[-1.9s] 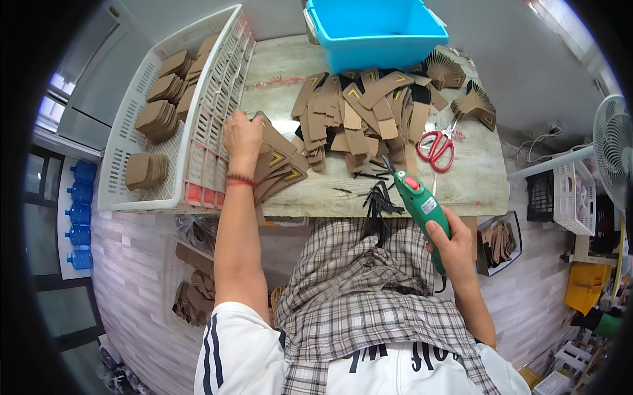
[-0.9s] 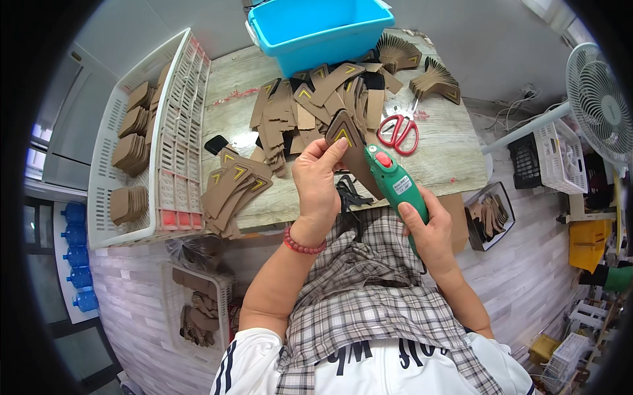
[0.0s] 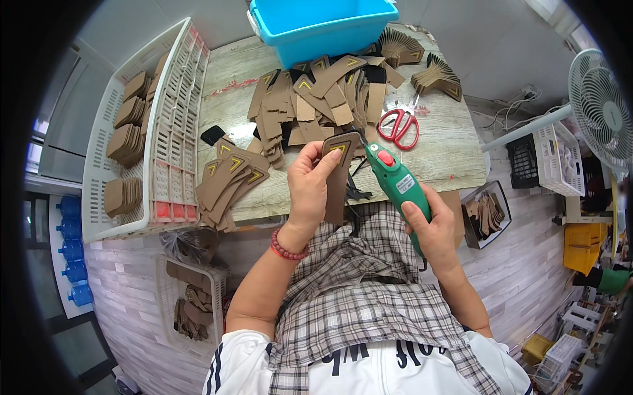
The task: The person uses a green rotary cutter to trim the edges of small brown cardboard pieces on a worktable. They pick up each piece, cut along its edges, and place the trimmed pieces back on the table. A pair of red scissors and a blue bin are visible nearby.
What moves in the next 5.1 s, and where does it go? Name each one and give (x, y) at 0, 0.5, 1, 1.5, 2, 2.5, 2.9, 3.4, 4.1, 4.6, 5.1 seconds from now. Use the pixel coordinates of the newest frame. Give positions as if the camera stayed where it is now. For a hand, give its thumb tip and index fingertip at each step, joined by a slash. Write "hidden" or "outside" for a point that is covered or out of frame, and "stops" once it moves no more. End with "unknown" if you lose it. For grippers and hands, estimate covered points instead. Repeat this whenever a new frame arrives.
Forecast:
green electric cutter: (401, 186) (401, 191) (399, 199) (393, 201) (396, 195) (378, 203) (376, 204) (369, 199) (377, 201) (377, 192) (383, 183)
brown piece with yellow chevron: (336, 178) (321, 170) (310, 163) (313, 178) (267, 129) (287, 164) (290, 162) (288, 164) (232, 165) hidden hidden
brown piece with yellow chevron: (240, 155) (240, 155) (240, 155) (240, 155) (240, 155) (240, 155) (240, 155) (240, 155) (240, 155) (238, 110) (332, 141)
left hand: (337, 152)/(339, 148) (332, 149)/(334, 149) (326, 156)/(324, 152) (335, 173)/(329, 172) (254, 142)/(256, 135) (311, 171)/(312, 169) (317, 170)/(317, 166) (310, 175)/(310, 171) (226, 149)/(210, 150) (227, 110)/(220, 105) (315, 132)/(316, 129)
right hand: (404, 203)/(407, 186) (404, 208)/(406, 188) (403, 216)/(403, 196) (398, 220)/(398, 199) (399, 211)/(401, 191) (382, 222)/(388, 204) (380, 223)/(386, 204) (376, 218)/(380, 200) (384, 219)/(387, 202) (382, 210)/(386, 193) (386, 203)/(394, 183)

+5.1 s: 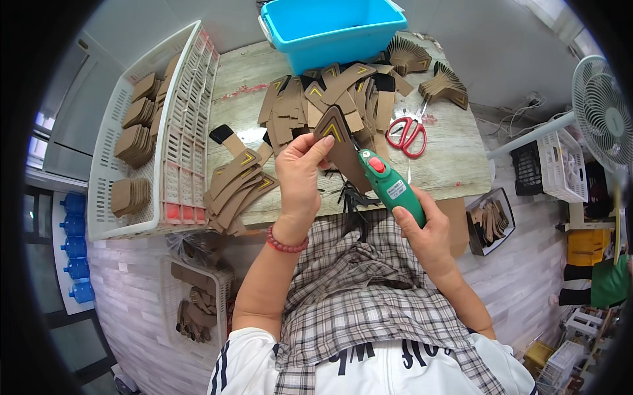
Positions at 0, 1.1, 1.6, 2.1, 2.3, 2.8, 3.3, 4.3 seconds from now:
green electric cutter: (393, 190) (403, 190) (403, 193) (401, 200) (398, 202) (394, 194) (396, 197) (396, 183)
brown piece with yellow chevron: (343, 148) (345, 183) (329, 178) (314, 169) (313, 171) (281, 168) (229, 171) (229, 171)
brown piece with yellow chevron: (231, 143) (231, 143) (231, 143) (231, 143) (231, 143) (231, 143) (234, 142) (303, 116)
left hand: (327, 139)/(328, 136) (341, 161)/(346, 156) (334, 154)/(338, 153) (327, 156)/(325, 154) (328, 161)/(325, 161) (292, 161)/(290, 165) (235, 130)/(208, 133) (282, 93)/(283, 92)
right hand: (395, 209)/(403, 190) (405, 209)/(410, 190) (406, 212)/(410, 192) (405, 219)/(407, 197) (404, 221)/(406, 200) (398, 212)/(401, 192) (402, 214)/(403, 196) (400, 204)/(405, 186)

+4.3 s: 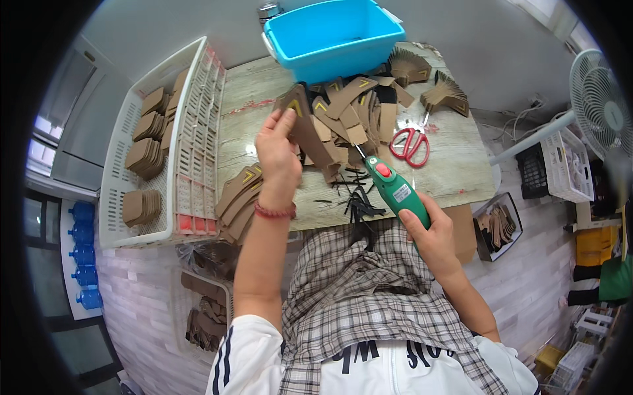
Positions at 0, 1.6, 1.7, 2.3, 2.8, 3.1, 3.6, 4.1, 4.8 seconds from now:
green electric cutter: (399, 194) (413, 193) (413, 194) (412, 198) (409, 207) (406, 210) (410, 205) (414, 201) (413, 193)
brown piece with yellow chevron: (308, 131) (353, 186) (352, 186) (339, 182) (329, 175) (327, 183) (248, 186) (243, 183) (243, 183)
brown piece with yellow chevron: (349, 94) (349, 94) (349, 94) (349, 94) (349, 94) (349, 94) (349, 94) (353, 88) (375, 151)
left hand: (286, 110)/(288, 108) (350, 164)/(354, 158) (348, 163)/(353, 157) (342, 158)/(347, 155) (337, 163)/(338, 160) (344, 172)/(342, 172) (260, 172)/(259, 174) (355, 87)/(348, 84) (360, 141)/(359, 139)
right hand: (403, 213)/(407, 196) (415, 211)/(418, 195) (415, 211)/(418, 196) (414, 216)/(417, 198) (413, 225)/(415, 206) (410, 228)/(413, 207) (414, 220)/(416, 203) (417, 217)/(419, 205) (416, 209)/(420, 195)

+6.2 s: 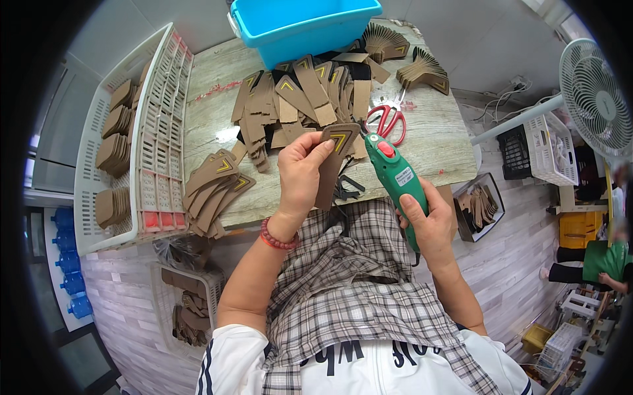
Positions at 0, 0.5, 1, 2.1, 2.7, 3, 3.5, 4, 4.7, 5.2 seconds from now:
green electric cutter: (400, 178) (397, 180) (364, 192) (375, 191) (388, 179) (391, 168) (394, 173) (400, 170) (401, 176) (398, 183)
brown piece with yellow chevron: (331, 164) (311, 152) (271, 158) (208, 174) stops
brown piece with yellow chevron: (312, 83) (312, 83) (312, 83) (312, 83) (306, 72) (334, 122) (356, 138) (372, 165) (335, 164) (320, 154)
left hand: (330, 141)/(336, 136) (316, 136)/(322, 134) (279, 145)/(285, 141) (209, 162)/(206, 155) (300, 67)/(296, 66) (317, 109)/(322, 105) (340, 127)/(341, 127) (354, 146)/(358, 145) (332, 139)/(338, 133) (321, 139)/(323, 134)
right hand: (402, 196)/(404, 177) (400, 199)/(402, 180) (369, 212)/(373, 191) (380, 208)/(383, 189) (392, 195)/(394, 181) (394, 187)/(399, 171) (396, 192)/(398, 177) (402, 188)/(404, 174) (403, 195)/(406, 176) (402, 201)/(403, 184)

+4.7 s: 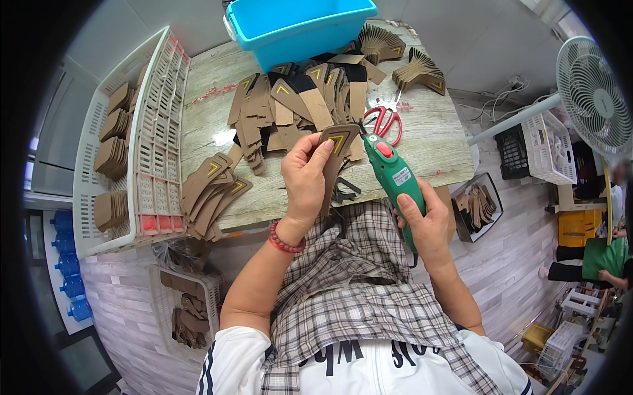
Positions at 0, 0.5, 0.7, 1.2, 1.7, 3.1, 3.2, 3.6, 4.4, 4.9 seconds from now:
green electric cutter: (397, 178) (394, 185) (393, 188) (387, 191) (389, 188) (384, 176) (386, 176) (390, 173) (394, 179) (391, 187)
brown piece with yellow chevron: (329, 166) (315, 156) (310, 156) (301, 162) (205, 176) stops
brown piece with yellow chevron: (314, 102) (314, 102) (314, 102) (314, 102) (314, 102) (341, 141) (344, 143) (362, 166) (329, 173) (312, 161)
left hand: (328, 141)/(334, 135) (317, 141)/(319, 136) (316, 141)/(317, 140) (315, 153)/(315, 152) (214, 147)/(211, 151) (326, 126)/(328, 125) (331, 129)/(333, 129) (347, 149)/(348, 150) (327, 148)/(332, 143) (319, 144)/(318, 144)
right hand: (399, 196)/(402, 178) (397, 203)/(399, 185) (396, 205)/(397, 187) (393, 210)/(393, 191) (394, 205)/(393, 188) (388, 195)/(391, 179) (389, 194)/(392, 179) (392, 192)/(396, 175) (396, 197)/(398, 179) (395, 205)/(397, 187)

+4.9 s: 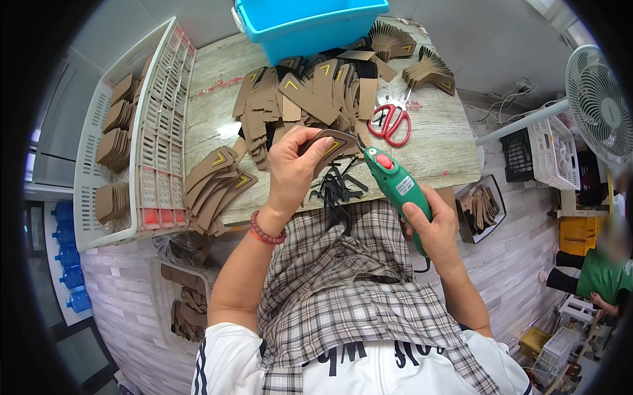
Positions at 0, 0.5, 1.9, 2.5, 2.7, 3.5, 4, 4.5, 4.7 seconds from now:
green electric cutter: (400, 187) (398, 191) (372, 198) (378, 190) (384, 191) (395, 170) (395, 175) (401, 173) (403, 177)
brown piece with yellow chevron: (321, 158) (313, 155) (280, 173) (233, 167) (204, 165) stops
brown piece with yellow chevron: (308, 99) (308, 99) (308, 99) (308, 99) (308, 99) (333, 123) (357, 144) (367, 172) (344, 169)
left hand: (328, 140)/(327, 140) (324, 143)/(326, 139) (296, 156)/(292, 159) (247, 148)/(249, 152) (214, 145)/(208, 140) (320, 103)/(323, 103) (345, 128)/(346, 130) (354, 148)/(356, 147) (345, 141)/(347, 137)
right hand: (404, 205)/(405, 186) (403, 208)/(405, 190) (378, 217)/(380, 198) (384, 209)/(385, 191) (389, 208)/(390, 191) (396, 190)/(401, 175) (397, 194)/(402, 178) (403, 191)/(407, 174) (404, 195)/(408, 176)

